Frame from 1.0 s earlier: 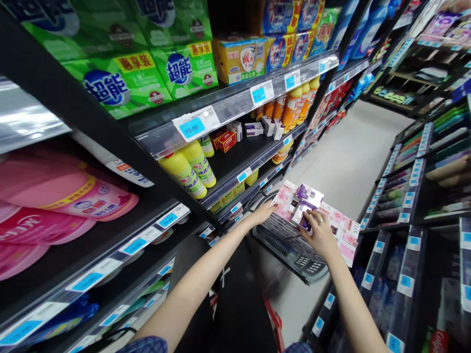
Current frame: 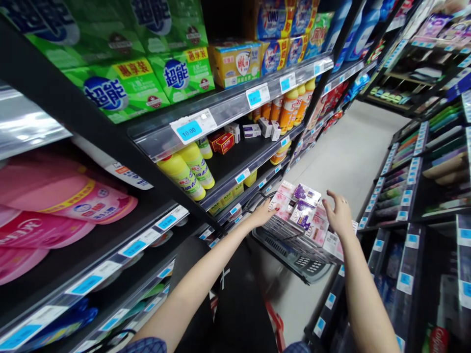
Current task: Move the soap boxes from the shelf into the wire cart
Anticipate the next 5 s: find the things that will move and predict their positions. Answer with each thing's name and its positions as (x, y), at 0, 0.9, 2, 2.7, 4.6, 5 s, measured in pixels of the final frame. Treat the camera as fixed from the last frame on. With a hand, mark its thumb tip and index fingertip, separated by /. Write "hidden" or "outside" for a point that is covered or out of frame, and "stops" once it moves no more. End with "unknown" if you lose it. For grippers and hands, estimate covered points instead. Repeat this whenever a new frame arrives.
purple and white Lux soap box: (234, 132) (234, 132) (234, 132) (234, 132) (264, 185) outside
left hand: (278, 209)/(273, 200) (290, 222)/(301, 216) (296, 226)/(301, 216) (297, 228)/(302, 216) (265, 200)/(250, 189) outside
right hand: (323, 201)/(325, 192) (312, 195)/(311, 193) (312, 195)/(311, 193) (312, 194)/(311, 193) (305, 297)/(302, 287) outside/(306, 308)

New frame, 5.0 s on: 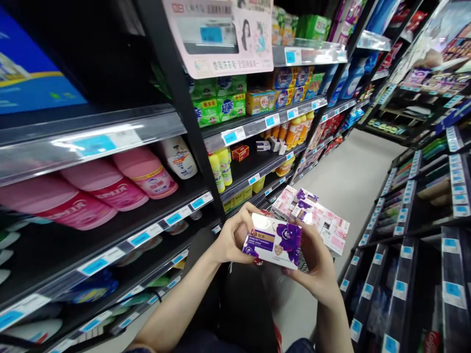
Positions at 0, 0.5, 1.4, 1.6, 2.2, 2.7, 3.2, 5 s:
purple and white Lux soap box: (273, 241) (253, 246) (264, 206) (282, 200) (286, 203) stops
left hand: (260, 261)/(249, 234) (245, 224)/(254, 244) (256, 222)/(263, 200) (269, 207)/(282, 192) (275, 207)/(286, 198) (278, 210)/(288, 198) (278, 211)/(290, 197) (268, 146)/(265, 140)
right hand: (284, 267)/(296, 222) (269, 233)/(261, 245) (316, 231)/(312, 234) (313, 219)/(312, 215) (301, 221)/(303, 211) stops

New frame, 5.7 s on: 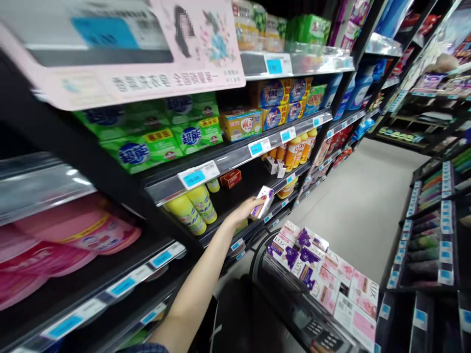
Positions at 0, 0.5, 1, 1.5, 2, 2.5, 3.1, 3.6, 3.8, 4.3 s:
purple and white Lux soap box: (262, 202) (223, 311) (234, 295) outside outside (283, 284) (289, 228) stops
left hand: (267, 197)/(263, 205) (213, 266)/(254, 299) (223, 277)/(240, 269) outside outside/(252, 352) unknown

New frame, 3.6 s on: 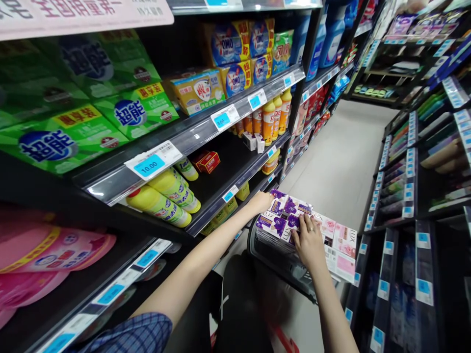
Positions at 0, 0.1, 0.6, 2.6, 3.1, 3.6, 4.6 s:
red soap box with yellow edges: (208, 159) (208, 159) (208, 159) (208, 159) (216, 157) (234, 211) outside
red soap box with yellow edges: (210, 166) (210, 166) (210, 166) (210, 166) (219, 162) (231, 225) outside
left hand: (270, 200)/(269, 200) (270, 200)/(269, 201) (272, 201)/(270, 202) (224, 161)/(216, 152) (218, 164)/(211, 155) (234, 216)/(230, 196) outside

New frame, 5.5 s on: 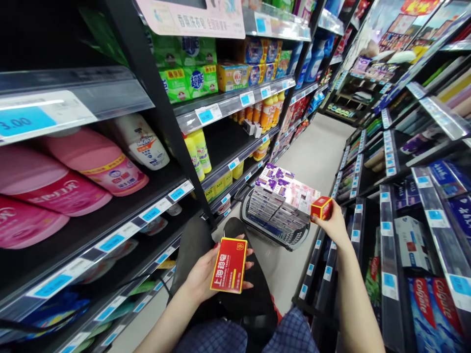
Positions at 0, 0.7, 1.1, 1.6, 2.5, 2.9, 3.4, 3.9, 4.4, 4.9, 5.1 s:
red soap box with yellow edges: (322, 208) (270, 227) (244, 237) (249, 242) (256, 244) (308, 203) (298, 187) stops
red soap box with yellow edges: (230, 265) (239, 236) (236, 242) (247, 249) (247, 243) (244, 244) (232, 240) stops
left hand: (222, 244)/(240, 237) (239, 226)/(236, 219) (239, 232)/(241, 220) (245, 233)/(245, 216) (254, 235)/(246, 221) (249, 226)/(244, 221) (236, 223)/(231, 219) stops
right hand: (311, 217)/(325, 198) (271, 244)/(275, 205) (239, 263)/(238, 217) (254, 235)/(255, 224) (253, 267)/(263, 220) (301, 217)/(311, 192) (298, 196)/(301, 180) stops

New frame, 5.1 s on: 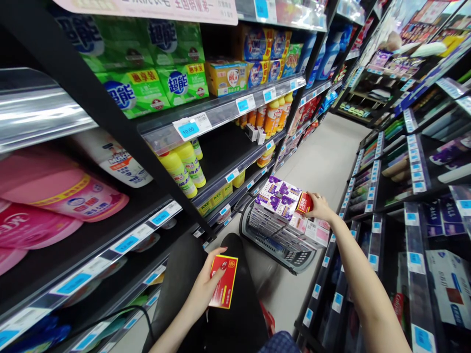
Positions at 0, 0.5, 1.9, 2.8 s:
red soap box with yellow edges: (222, 281) (223, 281) (312, 255) (307, 224)
left hand: (227, 263)/(223, 252) (228, 263)/(223, 251) (245, 277)/(251, 272) (243, 263)/(246, 260)
right hand: (303, 215)/(307, 192) (302, 215)/(307, 191) (318, 275)/(306, 243) (308, 234)/(311, 218)

